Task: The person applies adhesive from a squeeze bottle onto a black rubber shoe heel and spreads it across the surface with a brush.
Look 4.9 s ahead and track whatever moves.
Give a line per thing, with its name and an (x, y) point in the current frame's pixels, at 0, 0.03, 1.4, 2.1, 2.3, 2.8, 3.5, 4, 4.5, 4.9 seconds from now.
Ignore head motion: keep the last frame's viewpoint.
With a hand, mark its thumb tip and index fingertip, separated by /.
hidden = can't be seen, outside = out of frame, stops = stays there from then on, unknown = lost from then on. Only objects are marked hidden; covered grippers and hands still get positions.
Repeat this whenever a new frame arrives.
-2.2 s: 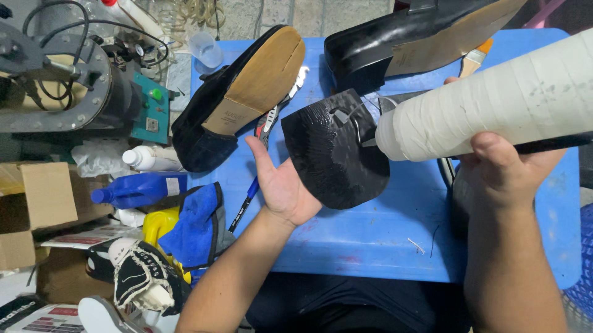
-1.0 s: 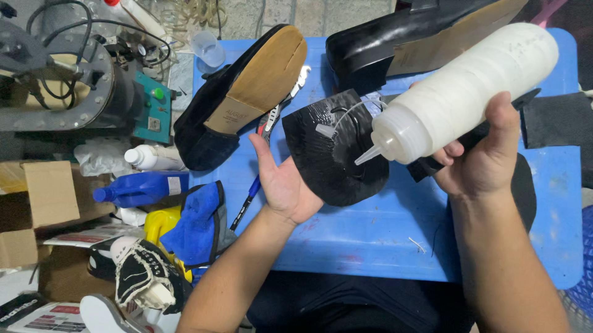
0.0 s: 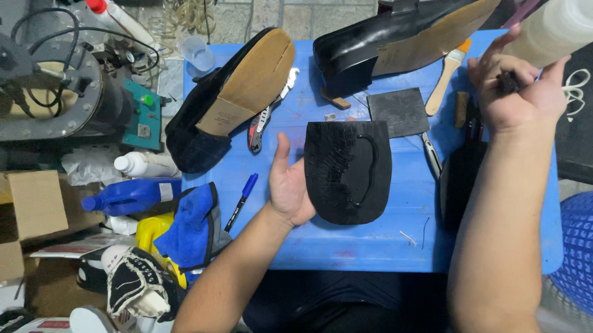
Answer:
black rubber heel piece: (347, 171) (348, 171) (354, 173) (355, 174) (357, 178) (357, 180) (354, 171) (352, 167) (355, 168) (350, 164)
white glue squeeze bottle: (553, 31) (553, 31) (518, 49) stops
black brush: (509, 82) (509, 84) (435, 101) (450, 97) (428, 105) (445, 95) (449, 98) (478, 94) (473, 94) (458, 102)
left hand: (275, 132)/(350, 128) (276, 131)/(350, 128) (292, 134)/(350, 140) (293, 135)/(351, 141) (296, 135)/(353, 141) (299, 135)/(354, 145) (288, 136)/(348, 139) (288, 139)/(345, 138) (291, 141)/(347, 139) (291, 143)/(342, 136)
right hand: (569, 43)/(478, 53) (571, 43)/(481, 52) (415, 113)/(421, 107) (425, 102)/(436, 101) (411, 114)/(421, 107) (420, 105)/(427, 103) (427, 100)/(434, 100) (453, 94)/(462, 90) (448, 92)/(460, 91) (434, 103)/(444, 108)

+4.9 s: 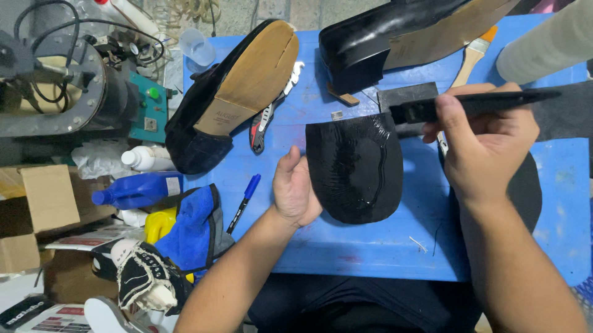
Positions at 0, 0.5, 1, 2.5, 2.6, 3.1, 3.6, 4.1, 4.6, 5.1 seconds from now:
black rubber heel piece: (354, 167) (336, 150) (344, 162) (342, 153) (342, 153) (338, 146) (333, 143) (334, 143) (333, 142) (323, 138)
black brush: (473, 104) (433, 123) (446, 113) (455, 119) (448, 119) (459, 116) (443, 123) (451, 114) (460, 119) (451, 123)
left hand: (290, 146)/(346, 137) (259, 157)/(336, 126) (260, 156)/(347, 131) (265, 154)/(340, 132) (265, 154)/(340, 132) (262, 159)/(336, 129) (256, 159)/(329, 123) (264, 164)/(333, 127) (261, 164)/(328, 125) (261, 162)/(316, 123)
right hand: (447, 104)/(457, 110) (445, 99)/(410, 111) (431, 118)/(442, 115) (434, 114)/(450, 130) (422, 108)/(439, 129) (438, 110)/(453, 128) (424, 113)/(437, 132) (430, 105)/(443, 124) (436, 112)/(453, 128) (430, 117)/(440, 130)

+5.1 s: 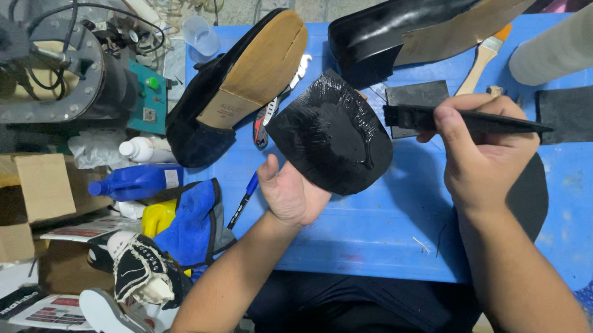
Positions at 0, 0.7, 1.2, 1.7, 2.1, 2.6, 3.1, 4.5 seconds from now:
black rubber heel piece: (330, 134) (334, 136) (324, 130) (361, 186) (364, 180) (360, 167) (364, 169) (365, 170)
black brush: (466, 121) (470, 117) (413, 154) (437, 159) (472, 115) (447, 106) (455, 111) (458, 116)
left hand: (265, 157)/(322, 117) (262, 158)/(321, 116) (239, 164)/(315, 111) (322, 137)/(368, 154) (311, 133)/(369, 148) (292, 121)/(365, 139) (316, 130)/(362, 145) (316, 145)/(356, 151)
right hand: (444, 114)/(453, 128) (443, 106)/(454, 117) (397, 146)/(390, 152) (417, 155)/(411, 162) (459, 102)/(441, 108) (427, 125)/(433, 105) (436, 126)/(442, 106) (443, 123)/(454, 114)

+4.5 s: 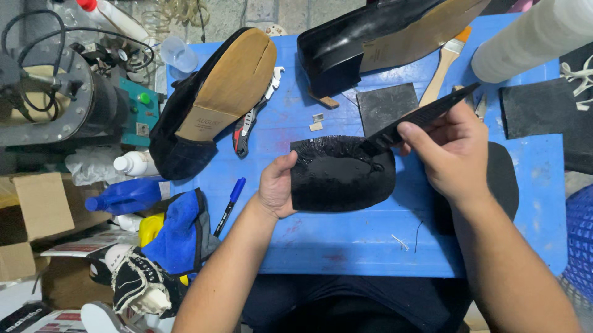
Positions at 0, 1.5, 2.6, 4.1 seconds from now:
black rubber heel piece: (341, 174) (319, 189) (317, 185) (314, 182)
black brush: (420, 118) (393, 132) (404, 136) (412, 149)
left hand: (292, 152)/(333, 156) (292, 197)/(311, 168) (297, 204)/(310, 168) (287, 197)/(305, 164)
right hand: (406, 125)/(416, 116) (376, 146)/(380, 134) (385, 143)/(391, 139) (389, 149)/(406, 146)

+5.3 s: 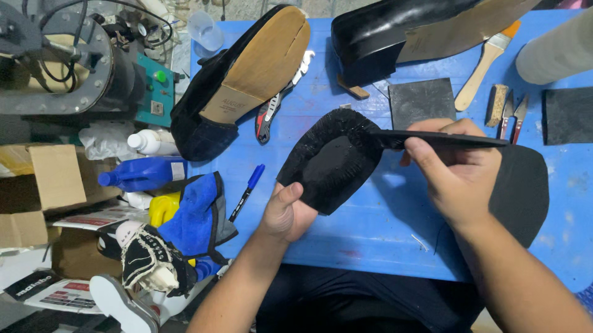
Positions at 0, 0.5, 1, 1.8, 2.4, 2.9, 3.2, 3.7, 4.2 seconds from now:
black rubber heel piece: (331, 160) (329, 161) (326, 169) (332, 175) (338, 178) (336, 173) (327, 137) (350, 137) (353, 128)
black brush: (437, 141) (366, 181) (385, 201) (364, 199) (363, 202) (465, 135) (427, 157) (439, 157) (470, 147)
left hand: (298, 187)/(321, 146) (268, 182)/(327, 145) (289, 190)/(324, 159) (292, 202)/(339, 166) (250, 165)/(343, 159) (224, 158)/(331, 138) (186, 137)/(312, 83) (242, 199)/(316, 123) (322, 151)/(332, 96)
right hand: (415, 144)/(429, 142) (366, 188)/(356, 164) (371, 194)/(363, 172) (362, 200)/(351, 178) (361, 208)/(344, 185) (455, 147)/(452, 145) (401, 172)/(420, 161) (400, 169)/(433, 158) (489, 119)/(459, 146)

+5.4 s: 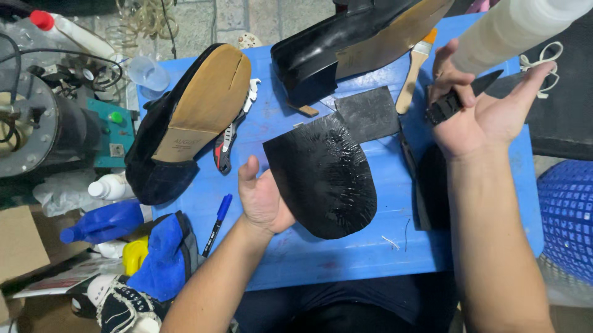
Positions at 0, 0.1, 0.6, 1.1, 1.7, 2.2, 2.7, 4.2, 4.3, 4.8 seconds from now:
white glue squeeze bottle: (514, 30) (514, 30) (490, 58) (457, 90) (464, 71) (481, 38) (517, 23) (482, 46) stops
black brush: (463, 96) (468, 87) (469, 117) (506, 128) (457, 127) (439, 120) (470, 89) (413, 115) (407, 114) (427, 101)
left hand: (246, 158)/(315, 142) (248, 155)/(318, 142) (249, 161)/(323, 129) (260, 163)/(314, 143) (258, 162)/(314, 143) (262, 162)/(320, 145) (267, 162)/(317, 147) (260, 177)/(319, 153) stops
right hand: (561, 55)/(466, 37) (561, 42)/(468, 24) (558, 73)/(485, 68) (474, 120)/(484, 82) (503, 92)/(457, 78) (504, 53)/(457, 44) (531, 36)/(491, 38) (392, 124)/(396, 116) (387, 124)/(390, 116) (404, 106)/(413, 104)

